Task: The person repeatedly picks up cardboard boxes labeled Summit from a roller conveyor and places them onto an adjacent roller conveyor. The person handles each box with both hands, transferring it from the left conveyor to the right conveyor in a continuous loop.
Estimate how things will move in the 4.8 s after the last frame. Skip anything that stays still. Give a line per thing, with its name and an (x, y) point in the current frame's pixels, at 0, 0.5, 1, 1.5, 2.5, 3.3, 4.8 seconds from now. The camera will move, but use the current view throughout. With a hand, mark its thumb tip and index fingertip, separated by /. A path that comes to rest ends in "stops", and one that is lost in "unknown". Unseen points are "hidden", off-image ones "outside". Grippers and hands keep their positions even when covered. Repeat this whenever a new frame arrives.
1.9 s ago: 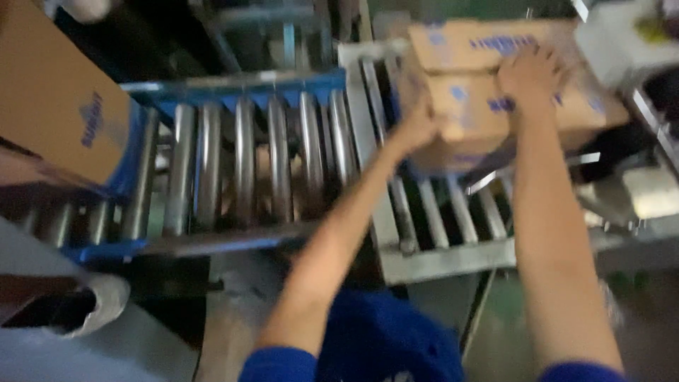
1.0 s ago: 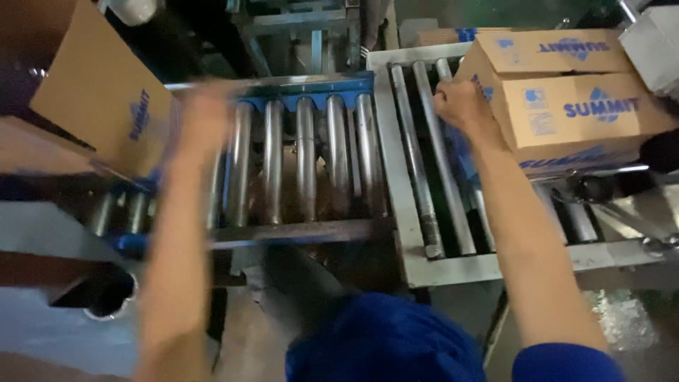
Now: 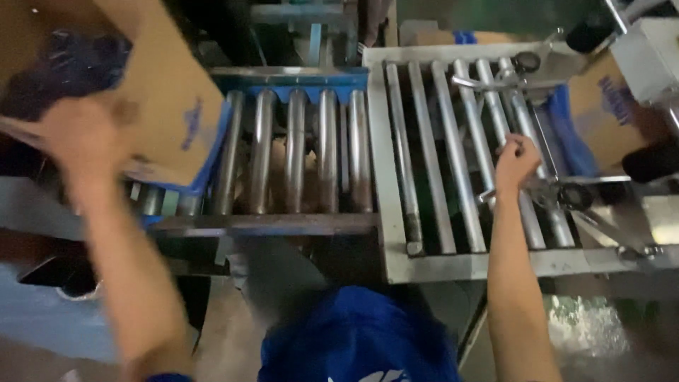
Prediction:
Summit cardboard box: (117, 90) (253, 93) (336, 107) (325, 106) (380, 104) (571, 111) hidden
Summit cardboard box: hidden (8, 84) (8, 84) (8, 84) (8, 84) (8, 84) (319, 113)
left hand: (122, 105)/(92, 120) (236, 130)/(221, 112) (259, 103)/(245, 96) (253, 105)/(252, 103) (308, 112)/(303, 90) (430, 163)/(427, 146) (245, 123)/(230, 112)
right hand: (512, 148)/(505, 140) (330, 151)/(368, 88) (399, 93)/(434, 49) unknown

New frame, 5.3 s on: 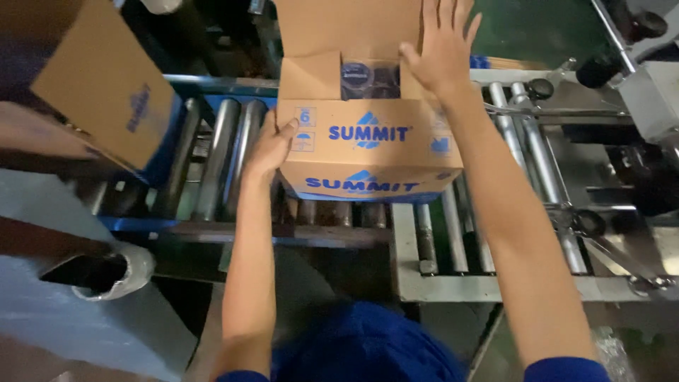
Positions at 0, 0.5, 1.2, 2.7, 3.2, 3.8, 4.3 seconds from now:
Summit cardboard box: (366, 122) (366, 126) (434, 130) (624, 149) hidden hidden hidden
Summit cardboard box: (85, 95) (85, 95) (85, 95) (182, 89) (341, 90) (385, 116) (367, 108)
left hand: (294, 122)/(288, 111) (292, 123)/(287, 110) (365, 136)/(348, 113) (238, 125)/(239, 115) (305, 166)/(301, 145) (309, 114)/(301, 96) (302, 117)/(297, 99)
right hand: (402, 45)/outside (326, 88)/(334, 95) (375, 83)/(387, 83) (515, 182)/(510, 183) (397, 176)/(445, 141) (449, 111)/(487, 80) outside

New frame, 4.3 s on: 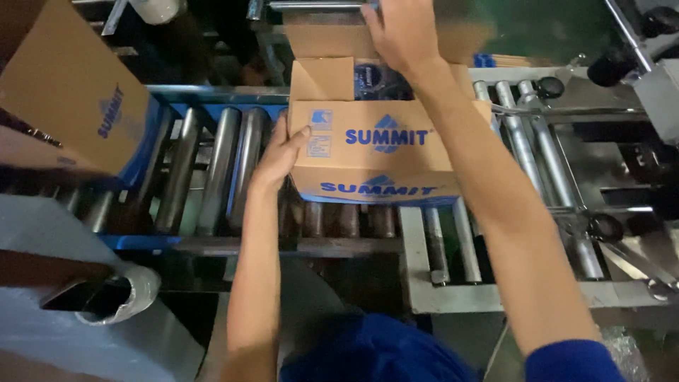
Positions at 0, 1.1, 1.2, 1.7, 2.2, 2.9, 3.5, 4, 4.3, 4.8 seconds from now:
Summit cardboard box: (382, 127) (555, 140) (578, 139) (677, 148) (677, 148) hidden hidden hidden hidden hidden
Summit cardboard box: (69, 101) (69, 101) (69, 101) (69, 101) (177, 106) (342, 117) (374, 134) (371, 128) (372, 123) (435, 148)
left hand: (308, 129)/(302, 110) (476, 150)/(443, 104) (525, 149)/(501, 117) (390, 119)/(389, 106) (212, 132)/(193, 143) (207, 149)/(195, 134) (309, 130)/(293, 111) (304, 128)/(290, 114) (303, 131)/(286, 112) (367, 149)/(350, 115)
right hand: (363, 5)/(372, 0) (470, 77)/(465, 72) (507, 78)/(506, 64) (509, 163)/(511, 148) (540, 171)/(531, 166) (408, 174)/(445, 130) (459, 92)/(473, 72) (328, 27)/(353, 51) (301, 72)/(305, 52) (384, 86)/(382, 76)

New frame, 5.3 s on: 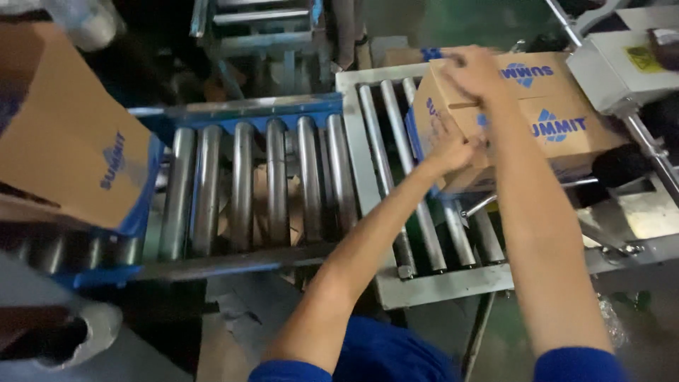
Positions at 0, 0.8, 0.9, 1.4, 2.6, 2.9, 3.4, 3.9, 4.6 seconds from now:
Summit cardboard box: (515, 122) (559, 127) (559, 127) hidden hidden hidden hidden hidden hidden
Summit cardboard box: (69, 138) (59, 139) (61, 126) (173, 134) (302, 127) (304, 130) (462, 137) (584, 145) (584, 145)
Summit cardboard box: hidden hidden hidden outside outside outside outside outside (120, 139)
left hand: (478, 136)/(451, 106) (94, 161)/(79, 156) (109, 158)/(98, 154) (308, 161)/(318, 141) (238, 119)/(228, 114) (240, 134)/(234, 110) (395, 146)/(401, 140) (352, 174)/(369, 163) (244, 140)/(233, 157)
right hand: (441, 63)/(436, 55) (472, 164)/(466, 157) (477, 163)/(470, 160) (347, 184)/(361, 146) (253, 68)/(251, 61) (236, 75)/(246, 57) (386, 74)/(385, 71) (434, 124)/(442, 126) (475, 167)/(468, 164)

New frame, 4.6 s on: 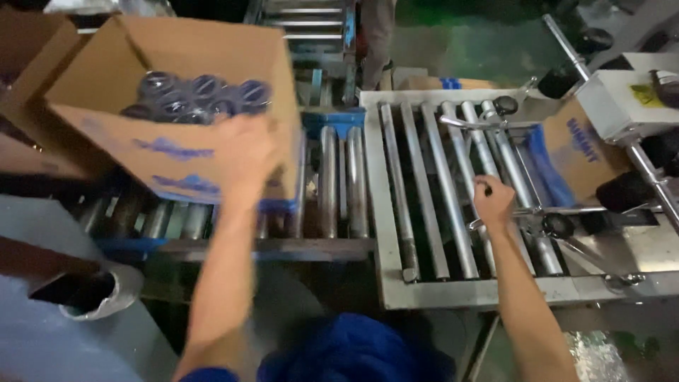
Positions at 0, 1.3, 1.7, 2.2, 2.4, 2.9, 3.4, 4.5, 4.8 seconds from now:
Summit cardboard box: (186, 117) (326, 127) (331, 123) (455, 139) (522, 131) (571, 133) (571, 133) hidden hidden
Summit cardboard box: (37, 101) (37, 101) (37, 101) (37, 101) (37, 101) (37, 101) hidden (254, 110) (317, 112)
left hand: (279, 133)/(268, 146) (273, 131)/(266, 120) (275, 135)/(270, 121) (394, 159)/(371, 127) (483, 160)/(450, 123) (375, 181)/(384, 160) unknown
right hand: (482, 181)/(476, 179) (288, 37)/(292, 23) (277, 84)/(278, 68) (384, 102)/(379, 91) (466, 96)/(460, 83) (474, 178)/(468, 164) (478, 178)/(470, 172) (337, 169)/(347, 127) (383, 147)/(387, 151)

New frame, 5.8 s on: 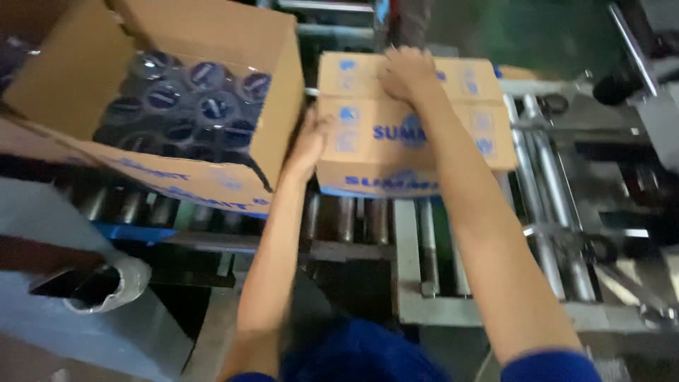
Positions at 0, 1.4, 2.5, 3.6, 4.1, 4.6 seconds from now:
Summit cardboard box: (408, 122) (655, 195) hidden hidden hidden hidden
Summit cardboard box: (175, 111) (200, 135) (516, 157) (673, 197) (673, 197) hidden
Summit cardboard box: (21, 53) (21, 53) (21, 53) hidden (86, 98) (205, 128)
left hand: (329, 115)/(328, 99) (343, 281)/(356, 274) (402, 153)/(404, 141) unknown
right hand: (386, 63)/(388, 56) (256, 206)/(286, 208) (449, 120)/(454, 109) (514, 202)/(507, 197) (517, 206)/(510, 199) (502, 195)/(498, 187)

